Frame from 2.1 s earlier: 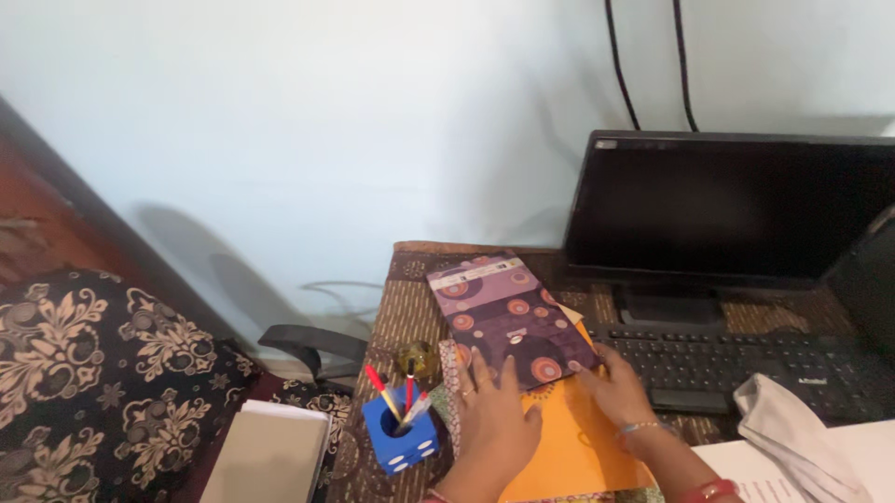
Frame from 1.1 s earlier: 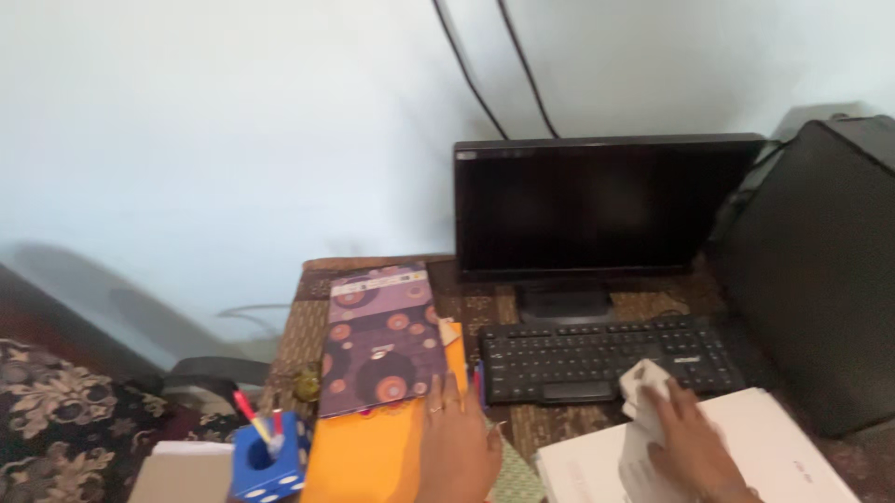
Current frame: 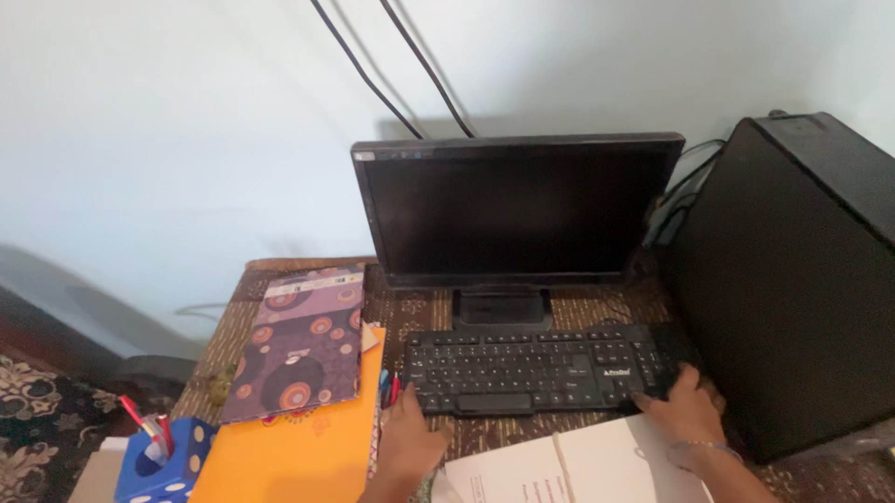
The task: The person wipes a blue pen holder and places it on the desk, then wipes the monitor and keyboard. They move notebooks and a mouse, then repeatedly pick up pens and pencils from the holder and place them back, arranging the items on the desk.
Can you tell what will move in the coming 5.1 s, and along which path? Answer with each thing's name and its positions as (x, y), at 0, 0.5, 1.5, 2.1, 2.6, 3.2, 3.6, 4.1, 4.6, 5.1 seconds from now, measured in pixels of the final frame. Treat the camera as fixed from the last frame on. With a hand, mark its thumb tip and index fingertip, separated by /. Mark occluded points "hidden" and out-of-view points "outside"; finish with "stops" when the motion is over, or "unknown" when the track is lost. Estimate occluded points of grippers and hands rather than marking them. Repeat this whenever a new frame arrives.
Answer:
black keyboard: (543, 370) (540, 387) (550, 397) stops
white cloth: hidden hidden hidden (464, 429) outside outside (517, 482) (492, 378) (600, 472) (617, 479)
white files tied with string: (573, 471) (573, 471) (620, 481) (596, 494) outside outside outside (613, 462) (604, 440) (605, 441)
left hand: (449, 431)/(406, 385) (444, 453)/(409, 396) outside (466, 427)/(458, 414) (513, 494)/(486, 457) outside/(502, 482) (505, 472)/(482, 458) (502, 385)/(487, 347) outside/(737, 466) outside/(695, 474)
right hand: (637, 398)/(689, 370) (646, 412)/(693, 390) outside/(547, 476) outside/(582, 439) outside/(586, 429) outside/(658, 455) outside (715, 376)/(714, 366) (694, 355)/(688, 342) (705, 463)/(692, 440)

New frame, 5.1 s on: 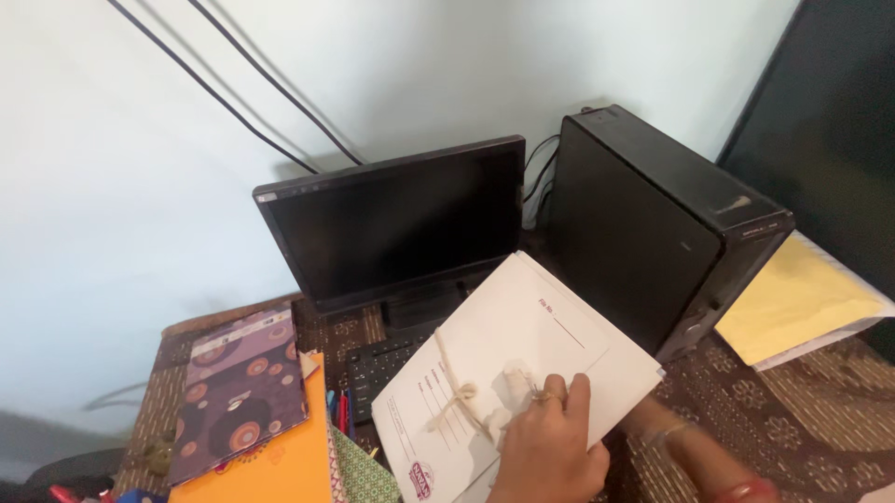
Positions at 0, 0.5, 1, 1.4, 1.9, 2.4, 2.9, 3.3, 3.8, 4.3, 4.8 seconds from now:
white cloth: (515, 394) (529, 430) (552, 481) (464, 461) (470, 472) (485, 499) outside outside (447, 485) (488, 458) (478, 461)
white files tied with string: (510, 377) (511, 406) (496, 439) (492, 444) (512, 453) (544, 452) (547, 454) (553, 454) (580, 453) stops
black computer mouse: hidden (639, 349) (577, 355) (539, 395) (561, 404) (584, 407) (545, 400) stops
blue and clear pen: hidden hidden hidden hidden hidden hidden hidden hidden hidden outside (413, 475)
left hand: (590, 445)/(578, 382) (594, 485)/(587, 464) outside/(598, 499) (441, 437)/(398, 413) (437, 459)/(390, 443) (457, 485)/(432, 465) outside/(409, 447) (469, 502)/(417, 466) (423, 458)/(423, 451) (431, 491)/(410, 498) outside/(408, 485)
right hand: (599, 383)/(589, 370) (631, 365)/(624, 347) (577, 375)/(572, 354) (545, 425)/(535, 388) (603, 416)/(595, 386) (588, 414)/(594, 385) (541, 423)/(559, 380) (549, 428)/(561, 383) (538, 428)/(545, 394) (494, 446)/(485, 393) (488, 467)/(474, 420)

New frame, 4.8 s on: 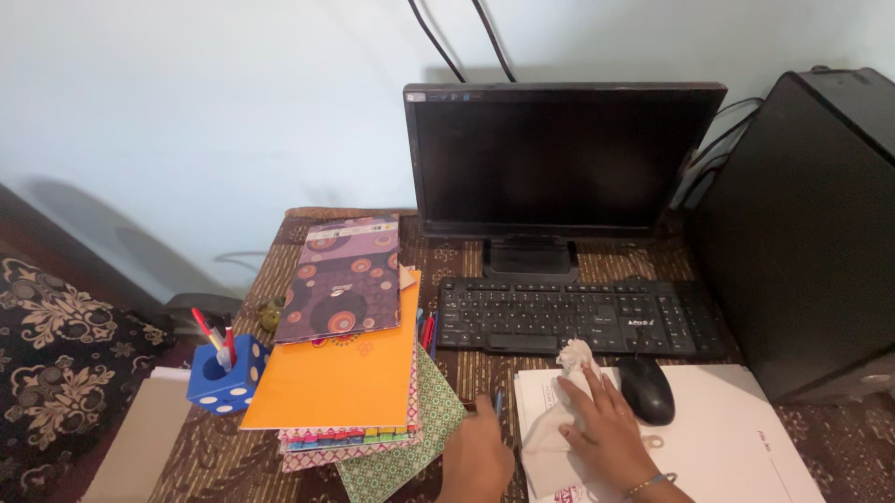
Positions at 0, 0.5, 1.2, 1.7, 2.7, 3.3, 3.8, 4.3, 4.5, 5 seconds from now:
white cloth: (557, 419) (559, 425) (563, 415) (559, 408) (581, 436) (577, 459) (582, 445) stops
black USB stick lamp: hidden hidden hidden hidden hidden outside outside (457, 427) (435, 392) (425, 394)
blue and clear pen: (499, 405) (488, 405) (484, 406) (493, 403) (492, 484) stops
left hand: (493, 441)/(483, 414) (473, 444)/(470, 416) (489, 454)/(473, 418) (494, 449)/(480, 419) outside outside (477, 481)/(455, 480) (444, 416)/(447, 390) (439, 426)/(436, 366) (437, 437)/(442, 366)
right hand: (564, 429)/(561, 379) (568, 417)/(564, 372) (577, 415)/(584, 373) (579, 414)/(584, 381) (615, 470)/(588, 431) outside/(558, 474) (531, 482)/(526, 406) (520, 421)/(504, 394) (496, 417)/(478, 398) (497, 414)/(474, 398)

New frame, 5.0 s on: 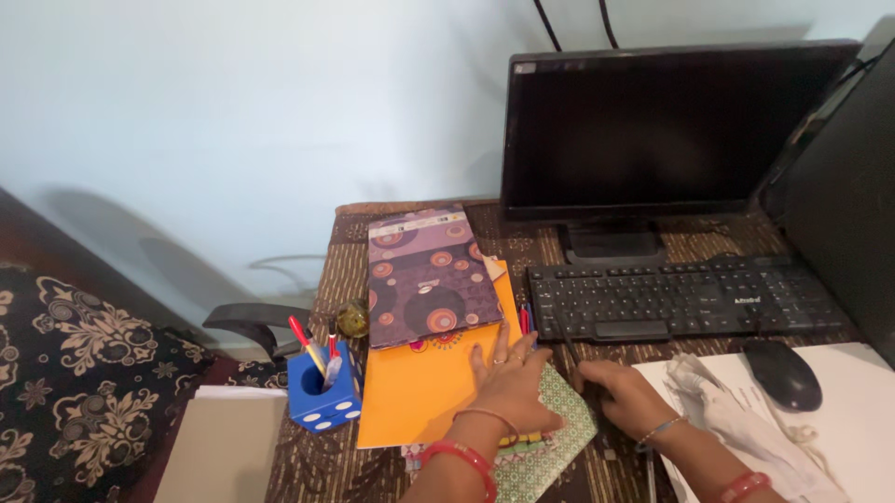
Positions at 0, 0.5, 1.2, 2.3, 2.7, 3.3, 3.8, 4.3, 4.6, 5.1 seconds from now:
stack of purple, orange and patterned notebooks: (436, 340) (434, 340) (449, 341) (457, 336) (446, 340) (424, 344) stops
blue dice pen holder: (324, 388) (324, 388) (324, 388) (332, 362) (285, 338) (482, 304) (558, 351) (609, 372) (593, 367) (592, 370)
black USB stick lamp: (585, 384) (653, 349) (630, 371) stops
maroon pen: hidden (599, 394) (599, 394) (599, 394) (599, 394) (555, 379) (625, 375) (694, 350) (720, 312) (606, 356)
left hand: (560, 430)/(544, 354) (558, 423)/(545, 349) (446, 364)/(434, 327) (364, 376)/(281, 316) (316, 344)/(251, 295) (503, 307)/(459, 233) (566, 370)/(546, 284) (612, 402)/(584, 293) (602, 406)/(545, 305) (596, 417)/(538, 315)
right hand: (610, 402)/(583, 386) (656, 348)/(639, 343) (528, 344)/(543, 358) (516, 351)/(537, 340) (502, 375)/(518, 359) (559, 392)/(559, 363) (632, 386)/(626, 369) (706, 364)/(709, 352) (733, 320)/(757, 296) (614, 336)/(610, 313)

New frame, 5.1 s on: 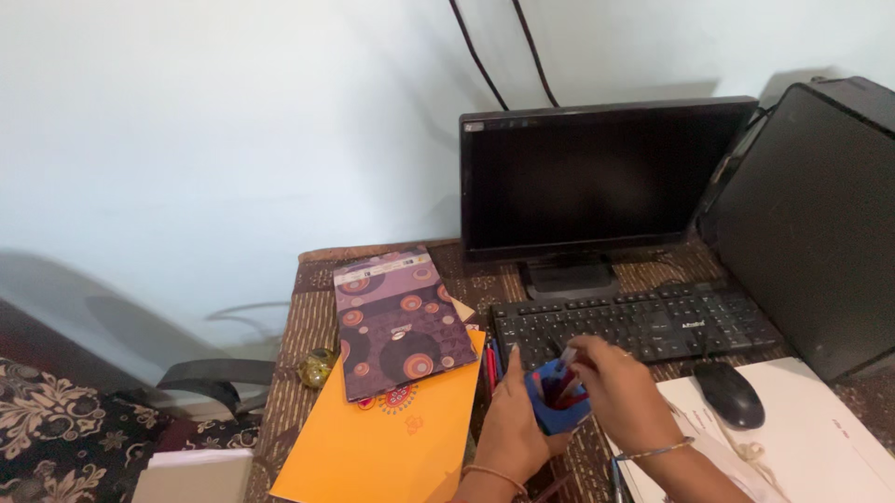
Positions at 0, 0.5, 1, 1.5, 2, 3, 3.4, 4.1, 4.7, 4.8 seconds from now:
black USB stick lamp: (591, 401) (591, 401) (634, 341) (685, 328) (655, 336) (630, 340) (633, 349) (590, 361) (556, 335) (556, 335)
maroon pen: (571, 384) (592, 389) stops
left hand: (567, 444)/(506, 349) (568, 434)/(510, 347) (573, 440)/(513, 353) (596, 323)/(599, 323) (577, 317)/(579, 320) (610, 340)/(591, 330) (514, 386)/(499, 375) (523, 452)/(518, 425) (504, 434)/(499, 416) (497, 425)/(492, 407)
right hand: (576, 365)/(571, 343) (607, 381)/(606, 371) (618, 357)/(619, 344) (636, 376)/(617, 334) (646, 364)/(628, 363) (614, 372)/(603, 354) (649, 338)/(648, 331) (580, 342)/(576, 317) (610, 318)/(602, 286) (594, 343)/(577, 315)

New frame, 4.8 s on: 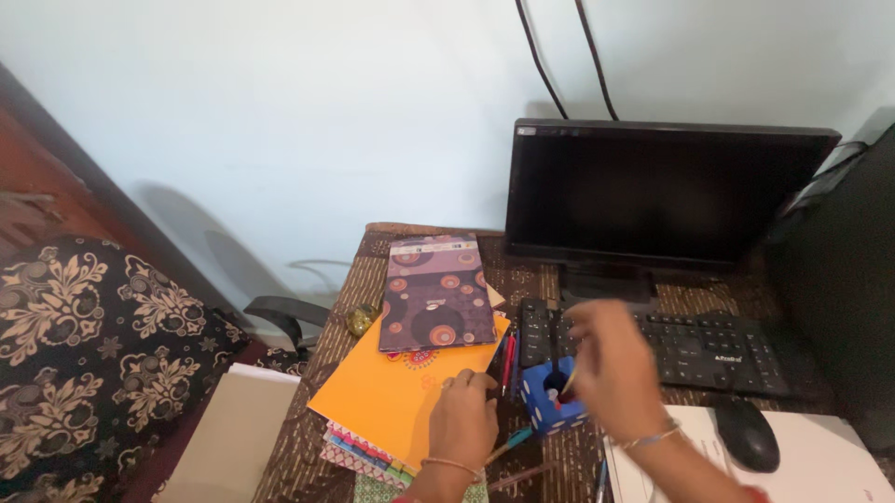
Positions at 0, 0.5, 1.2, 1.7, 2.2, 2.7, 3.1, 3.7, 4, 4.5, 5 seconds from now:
stack of purple, orange and patterned notebooks: (421, 355) (421, 347) (408, 337) (408, 333) (409, 335) (404, 332) (402, 331) (402, 327) (400, 327) (398, 334) (406, 355)
bunch of red and blue pens: (508, 361) (514, 354) (515, 357) (526, 355) (524, 358) (521, 355) (525, 354) (533, 354) (535, 355) (520, 327) (588, 340)
left hand: (493, 405)/(491, 388) (450, 405)/(416, 335) (449, 413)/(412, 331) (449, 417)/(416, 335) (448, 419)/(418, 338) (446, 417)/(417, 336) (447, 417)/(418, 336) (448, 417)/(420, 337) (448, 417)/(419, 336) (450, 414)/(422, 332) (576, 382)/(582, 364)
right hand: (585, 345)/(572, 316) (512, 403)/(503, 377) (501, 407)/(497, 376) (520, 381)/(531, 370) (520, 373)/(534, 369) (510, 371)/(529, 363) (521, 384)/(532, 376) (520, 383)/(538, 381) (525, 383)/(539, 380) (503, 347)/(521, 346) (568, 364)/(567, 365)

